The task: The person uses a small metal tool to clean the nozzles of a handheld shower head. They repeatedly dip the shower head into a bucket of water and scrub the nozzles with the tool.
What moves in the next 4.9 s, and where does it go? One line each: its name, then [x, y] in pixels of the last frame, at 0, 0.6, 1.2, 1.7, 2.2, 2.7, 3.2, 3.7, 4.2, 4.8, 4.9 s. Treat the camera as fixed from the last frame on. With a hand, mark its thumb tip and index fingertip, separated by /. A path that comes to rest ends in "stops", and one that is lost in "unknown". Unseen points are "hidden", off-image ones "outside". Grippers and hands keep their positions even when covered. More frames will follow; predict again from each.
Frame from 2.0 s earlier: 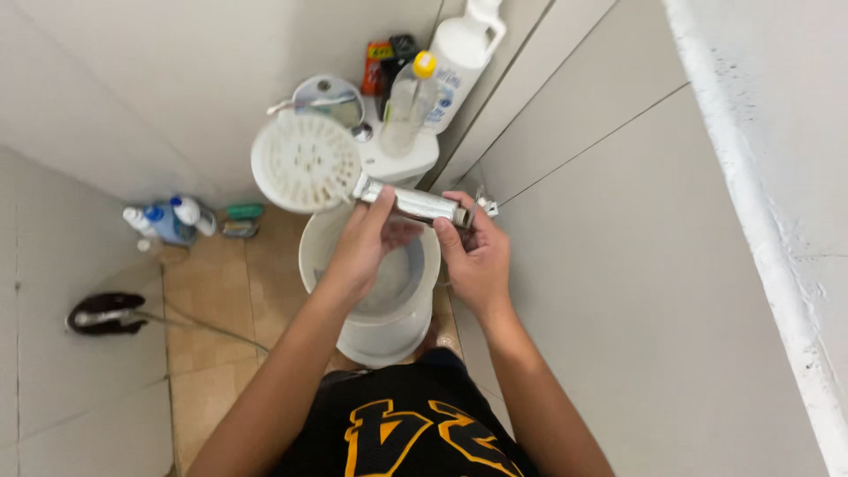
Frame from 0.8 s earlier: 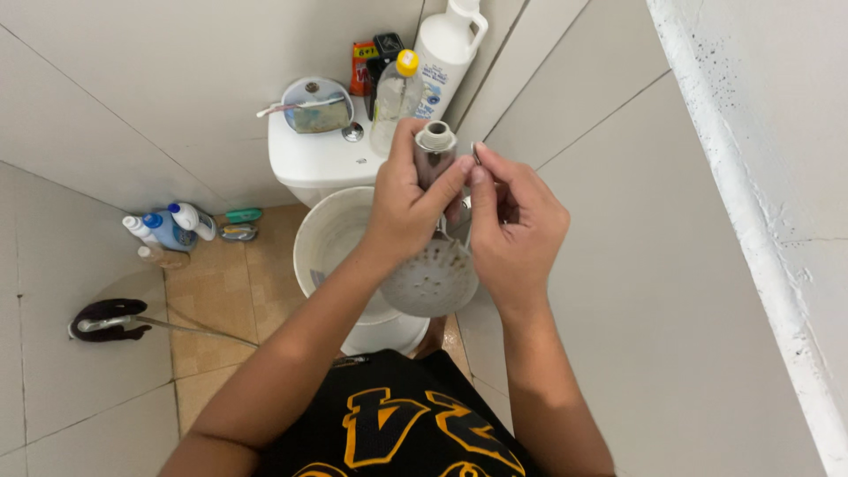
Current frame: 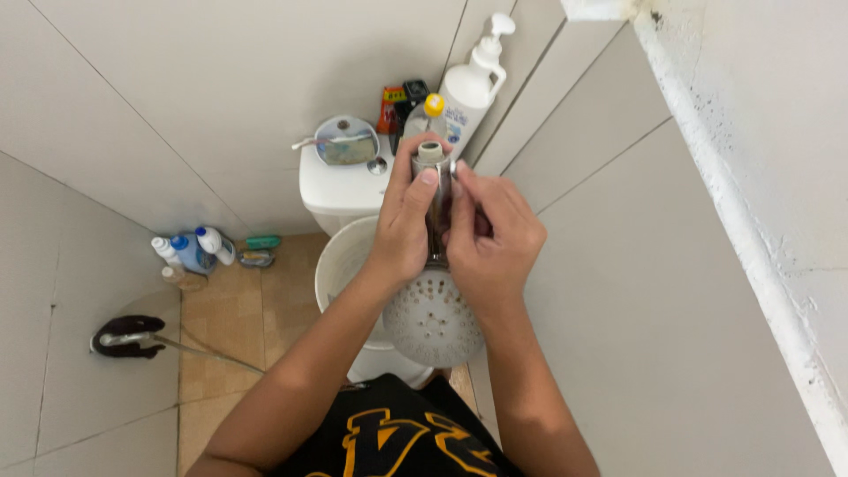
handheld shower head with chrome handle: [435, 261] [426, 266] [423, 267] [419, 277] [415, 264] [410, 274] [411, 265] [409, 279] [407, 265] stops
small metal tool: [453, 171] [441, 172] [438, 164] [429, 170] [426, 157] [420, 171] [421, 158] [416, 175] [418, 169] hidden hidden
left hand: [428, 172]/[443, 149] [426, 174]/[431, 144] [423, 174]/[428, 145] [420, 175]/[424, 143] [417, 173]/[421, 142] [415, 167]/[416, 141] [409, 171]/[412, 141] [403, 179]/[412, 147] [405, 174]/[414, 136] [391, 168]/[411, 137] [393, 170]/[411, 139]
right hand: [462, 182]/[461, 165] [445, 186]/[445, 166] [443, 182]/[440, 164] [439, 183]/[435, 162] [437, 182]/[433, 161] [432, 180]/[429, 163] [428, 183]/[423, 163] [431, 191]/[424, 164] [428, 188]/[422, 159] stops

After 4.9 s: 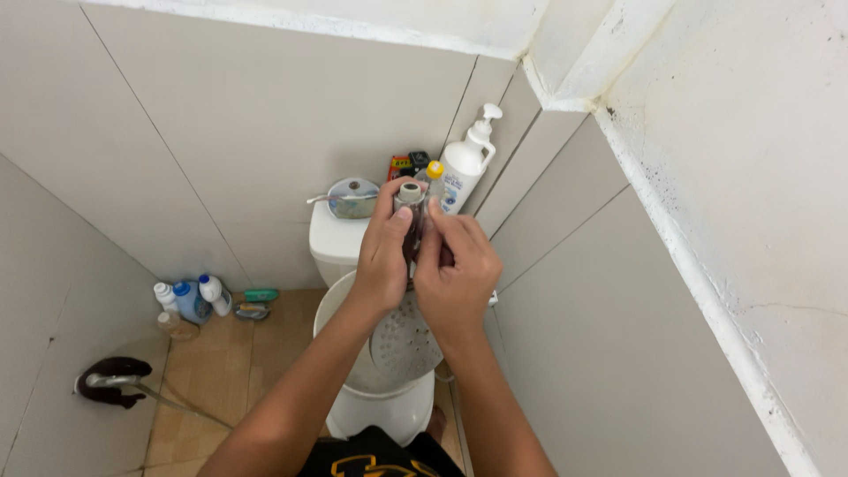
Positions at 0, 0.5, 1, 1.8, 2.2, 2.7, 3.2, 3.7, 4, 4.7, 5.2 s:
handheld shower head with chrome handle: [408, 291] [405, 290] [404, 292] [404, 300] [405, 299] [403, 308] [404, 300] [402, 304] [402, 308] [401, 297] [402, 299]

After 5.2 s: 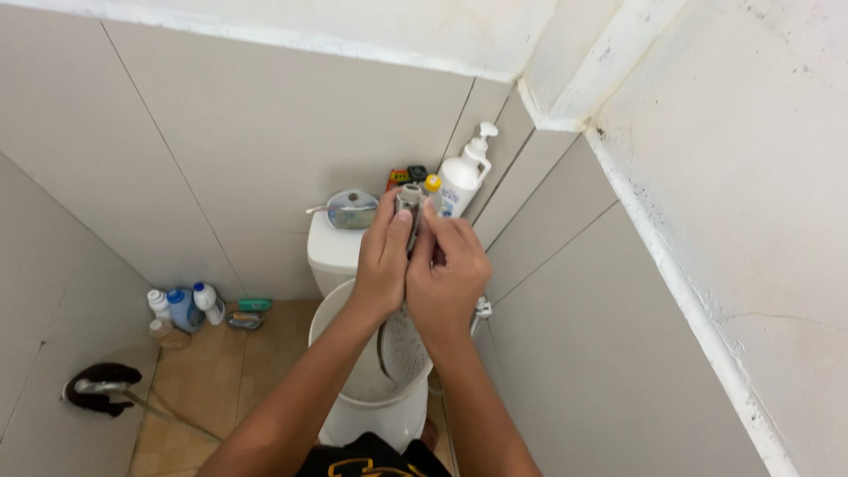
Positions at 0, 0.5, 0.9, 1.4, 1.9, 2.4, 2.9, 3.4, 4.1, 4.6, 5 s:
handheld shower head with chrome handle: [401, 309] [401, 313] [394, 302] [399, 288] [393, 290] [388, 299] [395, 298] [379, 259] [437, 262] [410, 266] [411, 265]
small metal tool: hidden hidden hidden [446, 221] [462, 234] [446, 231] [418, 238] [470, 287] [542, 253] [474, 262] [417, 269]
left hand: [401, 218]/[415, 197] [394, 224]/[412, 198] [387, 215]/[407, 196] [408, 223]/[427, 219] [399, 207]/[427, 228] [382, 205]/[423, 232] [387, 223]/[416, 224] [336, 184]/[346, 190] [356, 249]/[371, 261] [405, 283]/[419, 277] [405, 282]/[414, 288]
right hand: [426, 230]/[424, 209] [425, 232]/[425, 213] [419, 231]/[418, 212] [448, 232]/[445, 220] [441, 228]/[431, 237] [458, 239]/[443, 224] [426, 250]/[420, 234] [450, 278]/[441, 270] [518, 233]/[507, 227] [494, 234]/[484, 233] [428, 277]/[425, 264]

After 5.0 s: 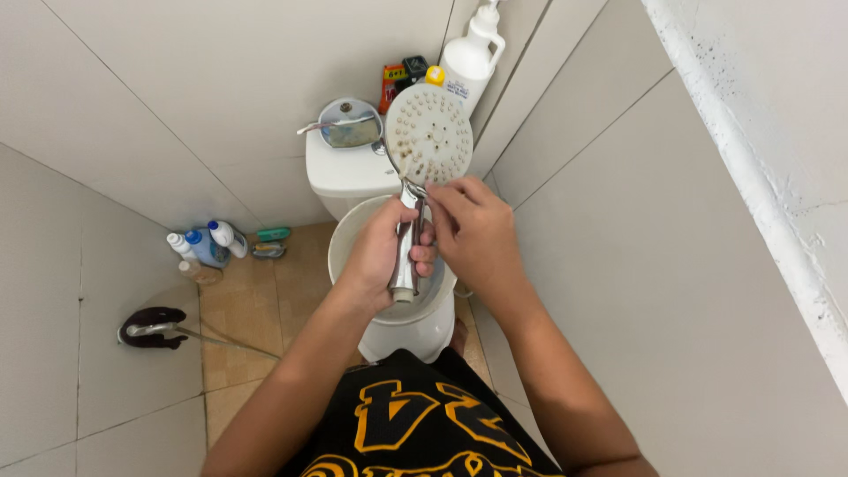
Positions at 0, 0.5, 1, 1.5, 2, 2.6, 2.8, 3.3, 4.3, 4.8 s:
left hand: [411, 209]/[422, 215] [410, 203]/[420, 201] [411, 203]/[417, 211] [418, 206]/[426, 207] [409, 198]/[423, 198] [409, 206]/[419, 214] [409, 208]/[419, 216] [406, 211]/[420, 226] [414, 213]/[426, 219] [418, 215]/[432, 220]
right hand: [435, 202]/[430, 187] [442, 203]/[423, 186] [435, 200]/[417, 191] [449, 204]/[429, 194] [430, 202]/[418, 189] [429, 211]/[415, 205] [429, 211]/[413, 198] [423, 207]/[404, 194] [432, 209]/[421, 199] [439, 217]/[421, 201]

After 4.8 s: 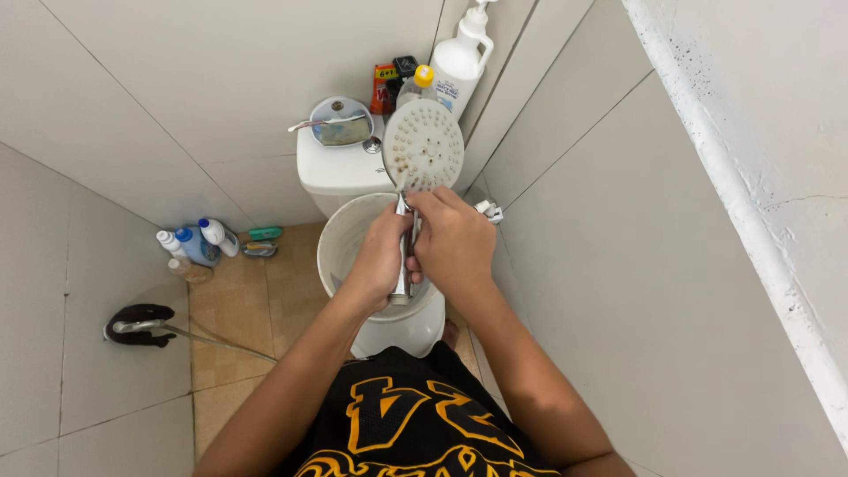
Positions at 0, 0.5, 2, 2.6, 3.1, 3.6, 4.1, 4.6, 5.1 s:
left hand: [408, 214]/[423, 218] [408, 212]/[428, 220] [410, 210]/[430, 228] [406, 202]/[428, 216] [403, 198]/[426, 215] stops
right hand: [429, 216]/[412, 200] [430, 222]/[414, 205] [423, 203]/[417, 199] [447, 213]/[440, 201] [446, 214]/[442, 195] [446, 212]/[439, 193] [445, 209]/[440, 193] [443, 217]/[433, 198] [444, 215]/[434, 197]

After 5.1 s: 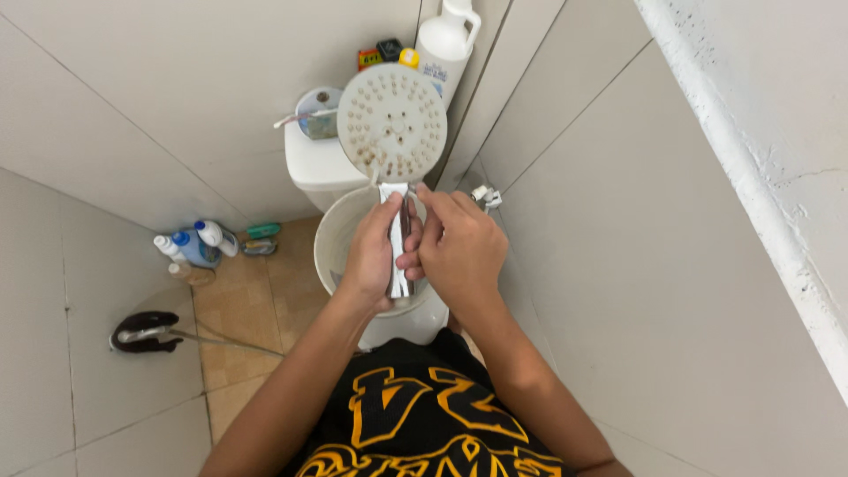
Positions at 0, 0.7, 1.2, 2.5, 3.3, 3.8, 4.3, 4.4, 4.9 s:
small metal tool: [413, 188] [412, 189] [417, 193] [405, 194] [391, 200] stops
left hand: [392, 189]/[412, 209] [391, 192]/[412, 210] [390, 194]/[413, 214] [391, 201]/[414, 217] [376, 200]/[400, 227] [377, 202]/[399, 227] [373, 197]/[398, 223] stops
right hand: [432, 208]/[420, 190] [429, 207]/[418, 192] [433, 210]/[424, 194] [425, 213]/[407, 196] [405, 207]/[398, 198] stops

